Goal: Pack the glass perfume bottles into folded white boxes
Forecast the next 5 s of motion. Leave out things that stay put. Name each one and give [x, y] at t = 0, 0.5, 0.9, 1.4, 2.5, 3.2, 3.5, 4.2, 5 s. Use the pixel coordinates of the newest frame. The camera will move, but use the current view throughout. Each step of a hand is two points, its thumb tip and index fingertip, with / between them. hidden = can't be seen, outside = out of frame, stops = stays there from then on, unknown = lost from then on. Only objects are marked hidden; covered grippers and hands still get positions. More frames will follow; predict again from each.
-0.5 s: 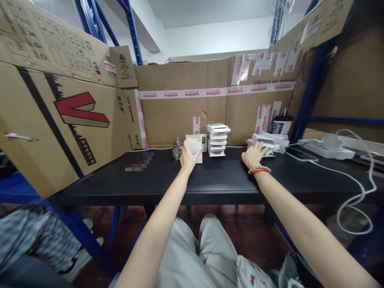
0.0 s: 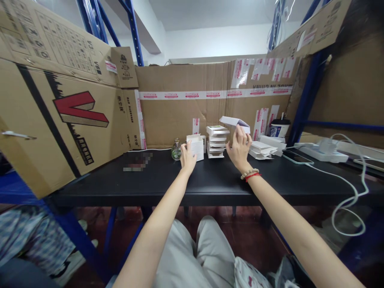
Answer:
white folding perfume box: [196, 147] [195, 155] [191, 141] [195, 144] stops
white cardboard box insert: [235, 124] [195, 145] [200, 153] [203, 158] [207, 158] [208, 166] [209, 170] stops
left hand: [194, 155]/[192, 141] [181, 141]/[191, 146] [192, 143]/[188, 143] [204, 151]/[199, 140] [203, 147]/[203, 149] [202, 153]/[201, 165] [203, 155]/[202, 166] stops
right hand: [232, 142]/[233, 129] [206, 163]/[199, 162] [207, 165]/[206, 164] [208, 159]/[209, 143] [208, 158]/[210, 147] [215, 156]/[217, 163] [214, 160]/[220, 167] [214, 160]/[218, 167] [211, 160]/[213, 159]

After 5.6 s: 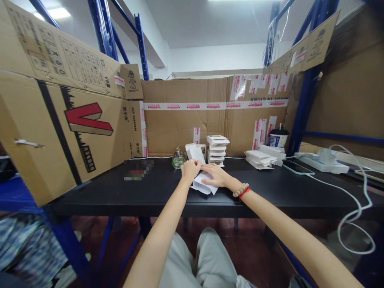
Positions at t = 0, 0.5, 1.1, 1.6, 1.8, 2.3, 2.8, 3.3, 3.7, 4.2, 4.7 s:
white cardboard box insert: [205, 182] [207, 179] [208, 177] [207, 176] [207, 175] [206, 172] [206, 174] [204, 173] [207, 163] [208, 160] [210, 168]
left hand: [198, 161]/[198, 166] [199, 160]/[198, 168] [201, 161]/[200, 168] [197, 158]/[198, 165] [197, 158]/[198, 166] [201, 165]/[200, 171] [193, 157]/[193, 159] [192, 158]/[187, 154] [194, 161]/[189, 157] [196, 163]/[188, 154] [201, 159]/[198, 149]
right hand: [201, 182]/[197, 171] [203, 174]/[205, 170] [202, 179]/[203, 169] [203, 186]/[203, 170] [202, 184]/[202, 170] [202, 175]/[204, 171] [201, 181]/[203, 166] [203, 188]/[201, 164] [204, 173]/[206, 152] [204, 169]/[209, 152] [205, 170]/[207, 154]

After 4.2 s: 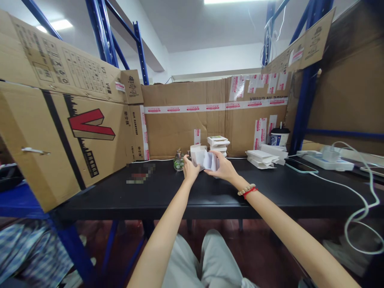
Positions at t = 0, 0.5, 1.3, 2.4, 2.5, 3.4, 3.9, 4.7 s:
white folding perfume box: [198, 156] [201, 157] [205, 157] [207, 159] [207, 159] [203, 162] [203, 163] [208, 163]
white cardboard box insert: [209, 162] [211, 169] [216, 163] [222, 154] [222, 154] [225, 152] [223, 160] [221, 154]
left hand: [198, 164]/[189, 156] [202, 160]/[199, 151] [206, 164]/[205, 155] [210, 165]/[206, 155] [210, 165]/[207, 155] [202, 157]/[196, 151] [204, 161]/[198, 154] [211, 167]/[209, 157]
right hand: [206, 171]/[210, 153] [206, 171]/[208, 155] [218, 156]/[221, 149] [234, 149]/[230, 147] [231, 149]/[230, 146] [235, 148]/[237, 143] [233, 151]/[223, 148] [224, 152]/[232, 142]

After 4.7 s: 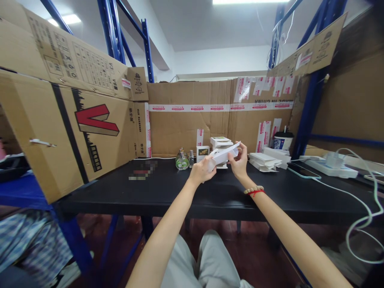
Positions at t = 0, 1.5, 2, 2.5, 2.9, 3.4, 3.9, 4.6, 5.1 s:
white cardboard box insert: [224, 154] [210, 154] hidden hidden hidden hidden hidden hidden hidden
left hand: [214, 167]/[212, 157] [209, 159]/[203, 149] [204, 157]/[203, 153] [202, 157]/[204, 157] [200, 157]/[199, 151] [184, 159]/[185, 158] [183, 165]/[179, 159] [186, 162]/[189, 156] [192, 166]/[195, 165]
right hand: [227, 153]/[236, 143] [211, 166]/[214, 150] [213, 163]/[215, 155] [211, 166]/[218, 153] [207, 173]/[208, 162] [212, 168]/[208, 175] [211, 163]/[208, 172] [211, 172]/[212, 161] [211, 172]/[212, 161]

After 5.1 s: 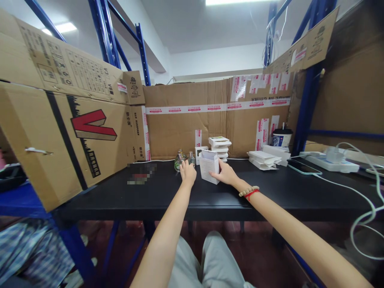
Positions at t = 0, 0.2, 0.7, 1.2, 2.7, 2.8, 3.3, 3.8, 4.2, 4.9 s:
clear glass perfume bottle: [191, 160] [192, 161] [193, 162] [193, 167] [212, 160] [214, 161] [212, 159] [211, 160] [208, 159] [205, 159]
left hand: [191, 168]/[194, 166] [189, 167]/[194, 168] [195, 163]/[191, 159] [186, 163]/[192, 162] [215, 164]/[209, 155] [218, 166]/[213, 157] [215, 163]/[205, 153] [210, 159]/[206, 155] [203, 156]/[202, 155] [211, 156]/[200, 154]
right hand: [210, 172]/[212, 162] [210, 173]/[212, 161] [211, 172]/[212, 160] [215, 170]/[215, 159] [216, 168]/[215, 160] [216, 169]/[214, 161] [215, 169]/[213, 157] [214, 168]/[214, 152] [212, 167]/[213, 149] [213, 165]/[211, 156]

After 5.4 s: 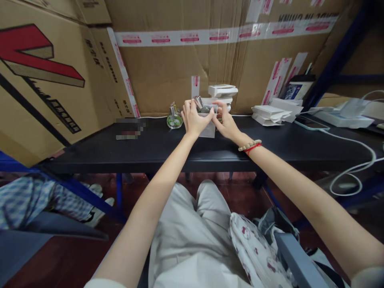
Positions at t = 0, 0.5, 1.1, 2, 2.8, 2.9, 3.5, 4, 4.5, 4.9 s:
left hand: [213, 108]/[200, 106] [212, 107]/[203, 107] [211, 107]/[204, 107] [210, 107]/[205, 108] [196, 104]/[203, 106] [196, 104]/[203, 106] [195, 105]/[199, 105] [196, 103]/[200, 108] [199, 102]/[203, 110] [200, 107]/[207, 111]
right hand: [211, 117]/[212, 103] [208, 119]/[210, 104] [209, 115]/[213, 107] [207, 119]/[211, 115] [201, 128]/[199, 114] [201, 127]/[200, 113] [203, 122]/[206, 115] [205, 121]/[206, 105] [213, 113]/[212, 106] [212, 114]/[209, 112]

